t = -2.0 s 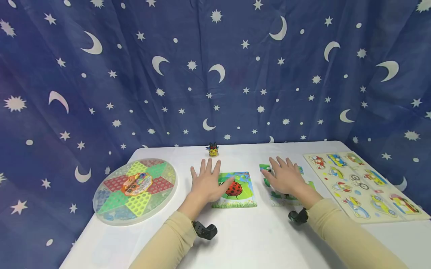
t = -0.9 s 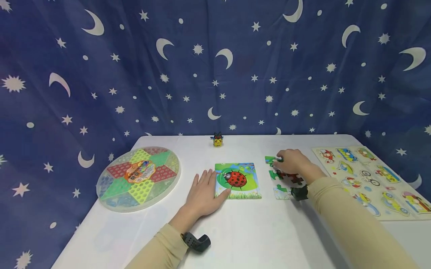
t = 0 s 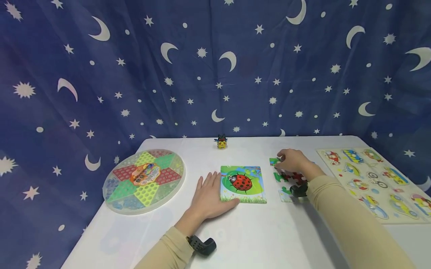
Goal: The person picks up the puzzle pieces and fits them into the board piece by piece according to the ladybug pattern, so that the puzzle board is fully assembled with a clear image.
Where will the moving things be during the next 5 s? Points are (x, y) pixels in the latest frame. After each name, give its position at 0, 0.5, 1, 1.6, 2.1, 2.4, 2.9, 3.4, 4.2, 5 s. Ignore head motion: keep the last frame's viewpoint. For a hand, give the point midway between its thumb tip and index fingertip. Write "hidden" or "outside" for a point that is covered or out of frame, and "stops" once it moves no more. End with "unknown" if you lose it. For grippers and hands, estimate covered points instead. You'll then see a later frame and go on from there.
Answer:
green corner puzzle piece: (274, 161) (274, 162) (275, 160) (274, 159) (267, 161) (258, 164) (250, 168) (246, 168) (239, 170) (232, 169)
right hand: (276, 161) (276, 164) (275, 162) (273, 160) (267, 159) (258, 162) (250, 168) (246, 169) (241, 171) (235, 171)

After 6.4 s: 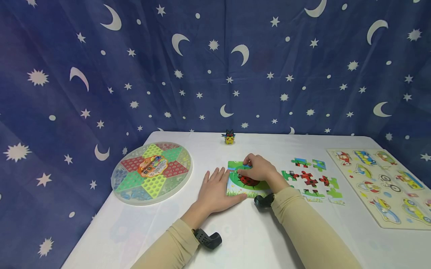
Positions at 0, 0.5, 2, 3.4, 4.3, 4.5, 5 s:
right hand: (241, 168) (241, 168) (274, 159) (304, 161) (302, 164) stops

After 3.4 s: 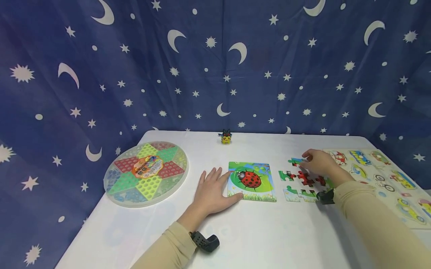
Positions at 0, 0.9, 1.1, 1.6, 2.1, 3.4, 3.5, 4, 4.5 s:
blue-green edge puzzle piece: (297, 161) (297, 161) (296, 161) (296, 161) (297, 162) (295, 160) (296, 160) (292, 159) (284, 159)
right hand: (301, 161) (298, 164) (297, 163) (298, 164) (299, 165) (296, 163) (296, 163) (292, 161) (286, 159)

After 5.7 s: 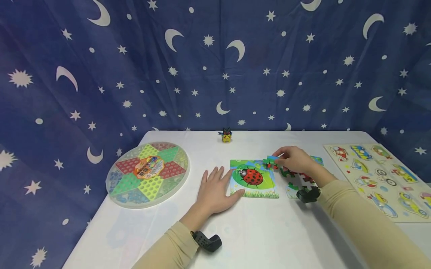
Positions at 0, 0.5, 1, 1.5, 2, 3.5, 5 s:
blue-green edge puzzle piece: (270, 161) (267, 163) (264, 165) (262, 165) (258, 166) (252, 165) (251, 163)
right hand: (274, 160) (270, 163) (267, 163) (264, 166) (260, 166) (252, 165) (253, 163)

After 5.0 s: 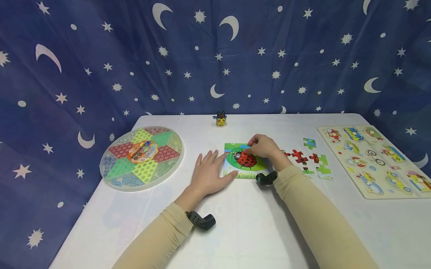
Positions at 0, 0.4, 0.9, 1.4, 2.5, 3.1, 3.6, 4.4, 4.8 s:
right hand: (247, 148) (247, 146) (260, 142) (271, 144) (300, 142) (309, 142) stops

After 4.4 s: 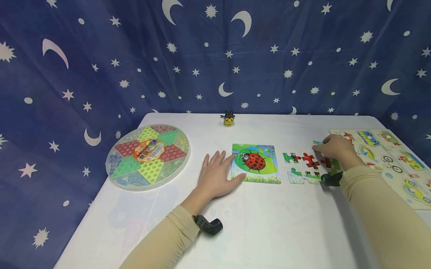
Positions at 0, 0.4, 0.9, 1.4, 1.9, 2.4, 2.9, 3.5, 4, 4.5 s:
blue-green corner puzzle piece: (318, 144) (318, 145) (320, 143) (316, 142) (308, 141) (300, 141) (294, 142) (288, 144) (284, 146) (280, 146)
right hand: (321, 147) (321, 149) (322, 143) (320, 141) (310, 140) (302, 139) (295, 140) (288, 141) (284, 143) (280, 144)

